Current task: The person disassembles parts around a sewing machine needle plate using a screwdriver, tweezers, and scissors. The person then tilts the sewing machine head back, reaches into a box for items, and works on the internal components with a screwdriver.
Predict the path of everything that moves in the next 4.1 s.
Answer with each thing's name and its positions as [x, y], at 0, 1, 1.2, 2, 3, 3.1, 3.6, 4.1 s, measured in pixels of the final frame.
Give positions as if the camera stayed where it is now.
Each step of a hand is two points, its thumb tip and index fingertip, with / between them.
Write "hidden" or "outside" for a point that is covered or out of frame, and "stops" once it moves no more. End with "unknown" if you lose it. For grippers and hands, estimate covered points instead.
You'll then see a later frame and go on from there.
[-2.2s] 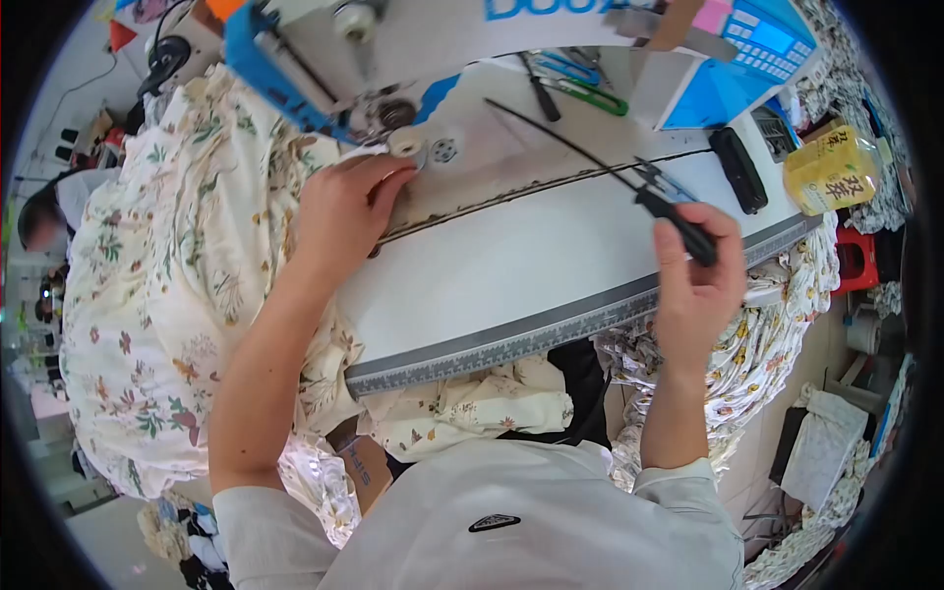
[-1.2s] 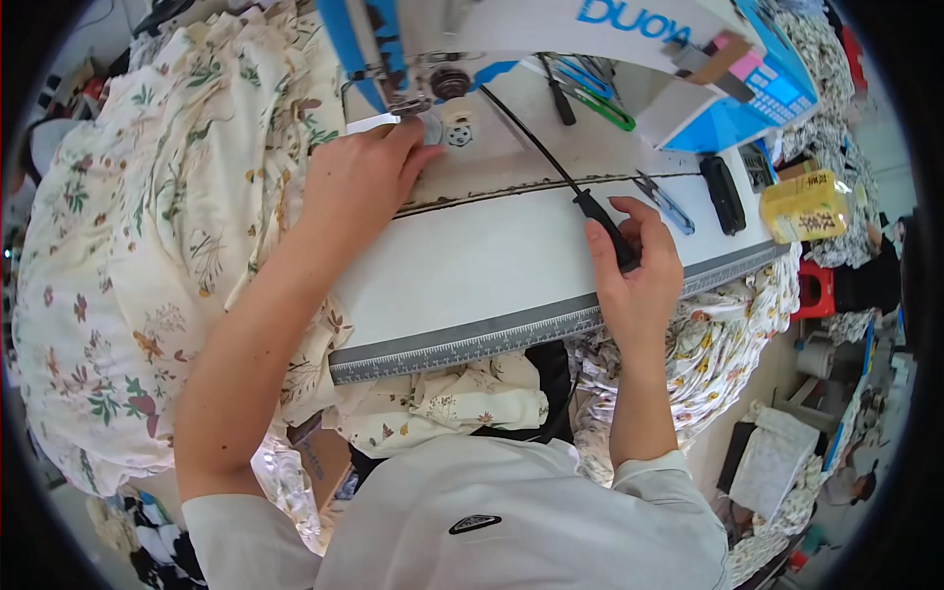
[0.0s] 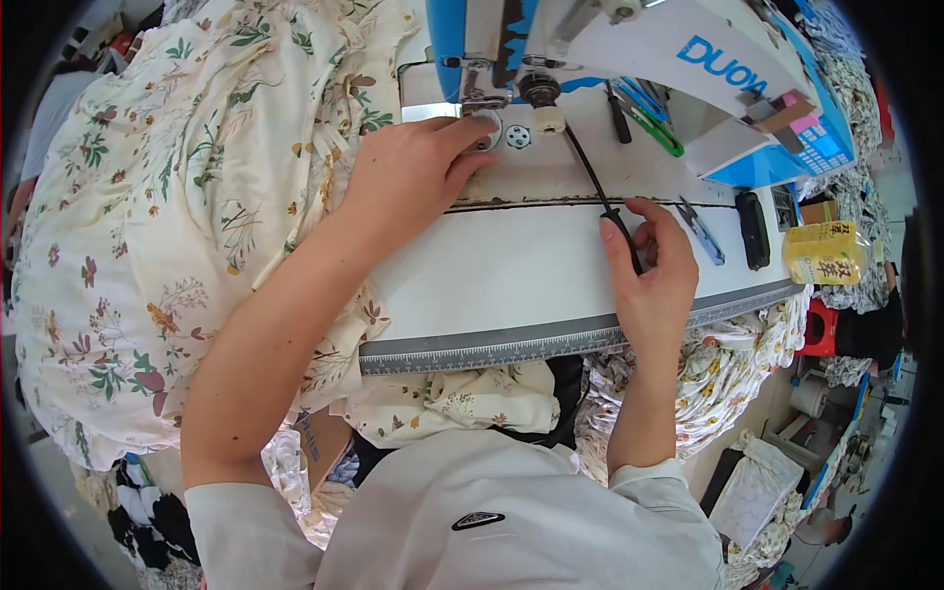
long black screwdriver: [600, 195] [598, 190] [600, 194] [639, 178] [635, 222] stops
short black screwdriver: [615, 108] [615, 108] [615, 108] [615, 108] hidden hidden [566, 119] [553, 133]
left hand: [485, 154]/[476, 147] [481, 147]/[467, 146] [508, 185]/[493, 182] [454, 288]/[469, 262] [407, 120]/[414, 109] [406, 120]/[415, 109] [417, 121]/[422, 106] [419, 113]/[433, 95]
right hand: [608, 227]/[633, 207] [605, 229]/[629, 210] [610, 228]/[634, 210] [633, 219]/[653, 202] [633, 102]/[648, 113] [626, 106]/[638, 117] [591, 118]/[596, 133] [570, 130]/[570, 124]

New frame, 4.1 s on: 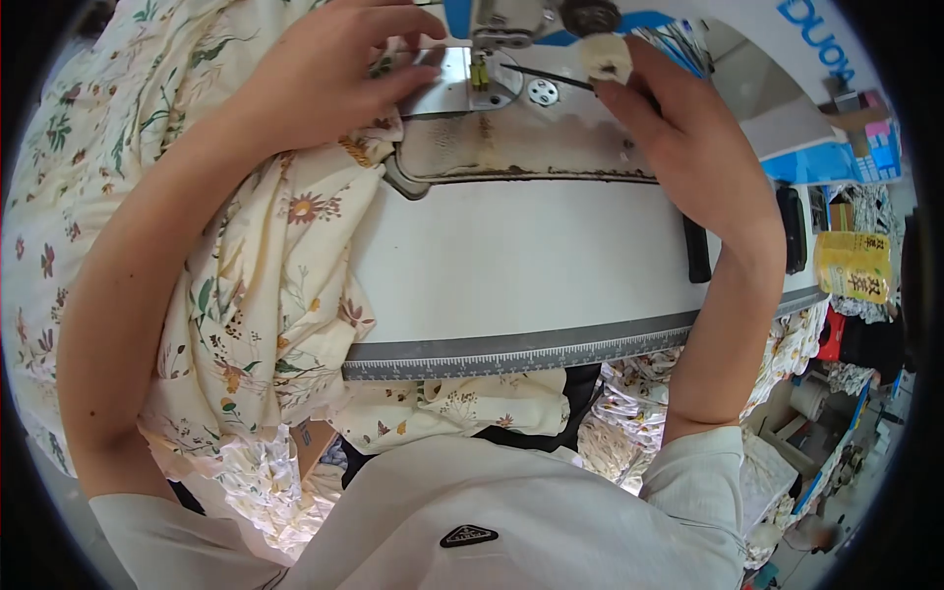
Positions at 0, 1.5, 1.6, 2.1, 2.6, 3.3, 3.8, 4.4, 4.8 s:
short black screwdriver: [593, 87] [585, 91] [587, 97] [608, 94] [596, 95] [587, 97] [641, 84] [623, 83] [577, 95]
left hand: [422, 55]/[440, 35] [424, 76]/[437, 59] [421, 74]/[434, 57] [419, 93]/[424, 73] [423, 100]/[438, 93] [432, 95]/[430, 92] [440, 104]/[454, 99] [441, 129]/[459, 113] [424, 132]/[452, 117]
right hand: [615, 85]/[613, 79] [606, 100]/[590, 92] [605, 105]/[588, 98] [623, 98]/[611, 87] [611, 106]/[597, 99] [597, 105]/[578, 95] [629, 91]/[621, 89] [619, 91]/[601, 76] [596, 99]/[577, 88]

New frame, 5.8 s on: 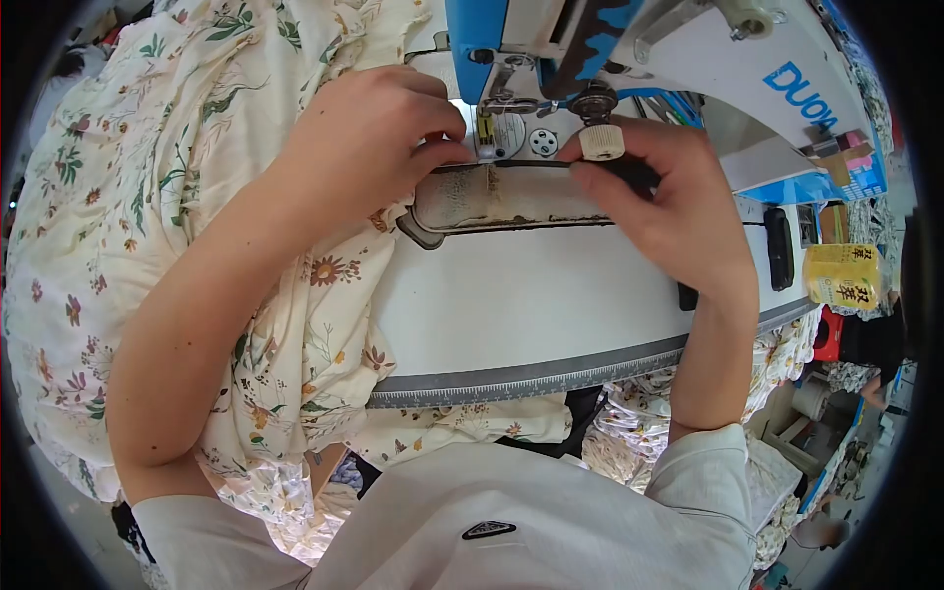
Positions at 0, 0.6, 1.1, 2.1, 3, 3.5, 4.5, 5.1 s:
short black screwdriver: [583, 165] [566, 160] [583, 140] [574, 157] [729, 138] [669, 133] [617, 165] [617, 165]
left hand: [453, 146]/[444, 132] [441, 155]/[436, 149] [445, 156]/[433, 144] [440, 161]/[449, 153] [472, 170]/[493, 150] [464, 168]/[489, 147] [464, 174]/[468, 162] [446, 162]/[447, 160]
right hand: [595, 181]/[586, 160] [591, 169]/[571, 152] [609, 144]/[595, 140] [584, 158]/[567, 154] [698, 122]/[698, 112] [652, 136]/[665, 123] [684, 130]/[681, 121] [657, 208]/[658, 197]

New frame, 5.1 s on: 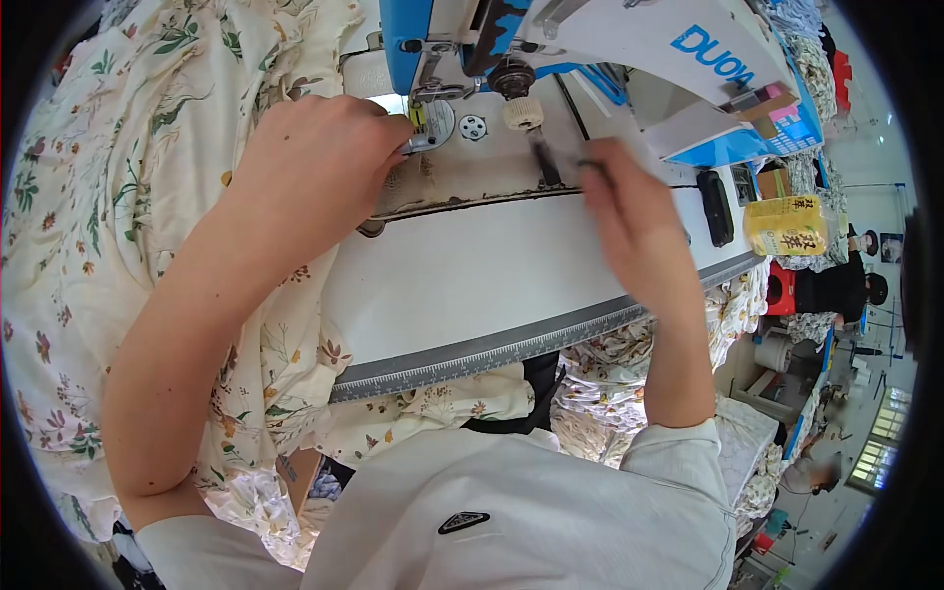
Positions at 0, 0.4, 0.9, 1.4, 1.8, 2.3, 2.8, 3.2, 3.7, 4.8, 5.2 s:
green thread snips: [587, 165] [559, 191] [645, 146] [541, 230] [467, 132] [466, 143] [497, 138] [497, 131] [588, 143] [549, 105] [555, 114]
half-round metal needle plate: [432, 127] [432, 127] [432, 127] [432, 127] [432, 127] [432, 127] [417, 132] [445, 151] [465, 181] [481, 188] [482, 190]
left hand: [381, 154]/[382, 152] [383, 156]/[376, 154] [385, 149]/[374, 152] [341, 146]/[340, 136] [338, 160]/[342, 146] [345, 151]/[338, 139] [390, 165]/[362, 142] [428, 204]/[389, 187] [424, 222]/[416, 191] [440, 248]/[460, 204] [453, 242]/[475, 201]
right hand: [585, 176]/[585, 167] [555, 200]/[555, 165] [642, 151]/[652, 128] [534, 239]/[527, 213] [483, 137]/[488, 141] [472, 131]/[473, 137] [499, 130]/[499, 131] [490, 137]/[484, 126] [572, 143]/[562, 123] [558, 108]/[561, 91] [556, 120]/[572, 119]

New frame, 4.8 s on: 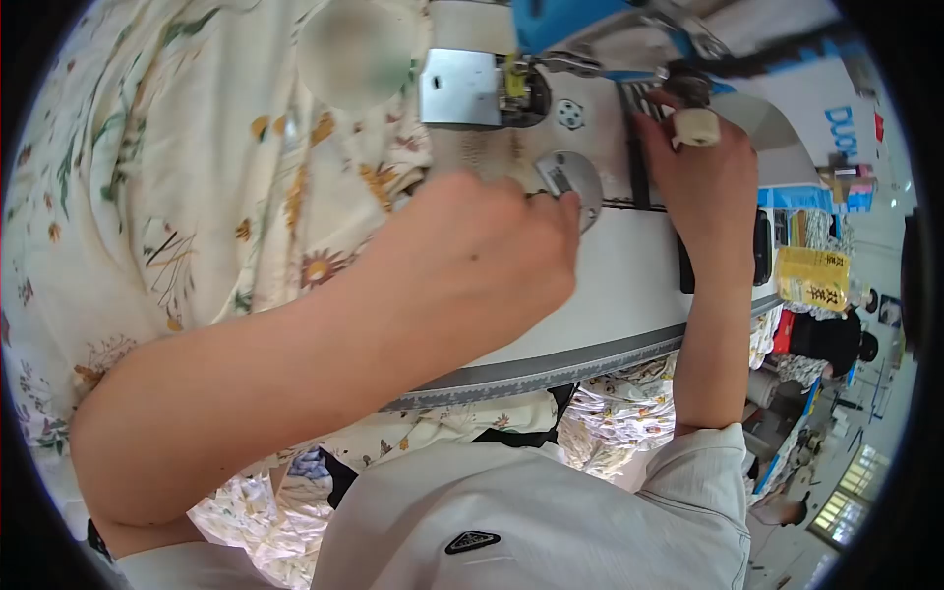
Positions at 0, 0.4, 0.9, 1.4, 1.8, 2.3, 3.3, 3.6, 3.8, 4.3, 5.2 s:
green thread snips: [658, 115] [652, 125] [656, 132] [651, 159] stops
left hand: [519, 250]/[550, 202] [536, 245]/[570, 202] [527, 251]/[567, 212] outside outside outside outside outside outside outside [357, 19]/outside
right hand: [660, 120]/[665, 103] [656, 132]/[669, 134] [660, 142]/[673, 135] [673, 144]/[683, 133] [662, 120]/[670, 121] [677, 159]/[683, 150] [712, 188]/[715, 166] [689, 184]/[701, 152] [682, 183]/[703, 144] [686, 135]/[698, 146] [633, 206]/[655, 206]

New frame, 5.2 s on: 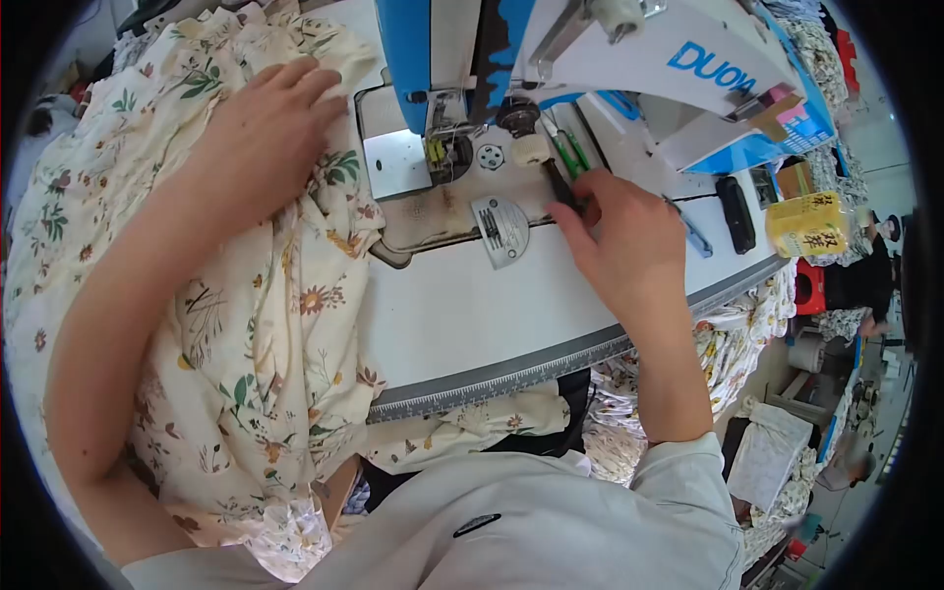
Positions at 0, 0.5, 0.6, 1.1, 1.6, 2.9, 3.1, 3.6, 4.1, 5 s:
short black screwdriver: [553, 174] [614, 168] [617, 172] [647, 187] [526, 200] [537, 201] [533, 202] [545, 184] [545, 176] [574, 206]
left hand: [309, 131]/[332, 105] [326, 197]/[340, 179] [327, 198]/[337, 183] [314, 198]/[318, 194] [347, 202]/[401, 175] [351, 201]/[413, 169] [346, 201]/[409, 158] [346, 154]/[397, 122] [351, 157]/[404, 132] [322, 187]/[339, 159]
right hand: [565, 213]/[585, 207] [643, 186]/[652, 168] [661, 191]/[669, 171] [706, 220]/[719, 203] [561, 235]/[581, 217] [558, 237]/[581, 220] [562, 236]/[581, 220] [584, 220]/[606, 205] [600, 210]/[614, 196] [579, 251]/[596, 235]

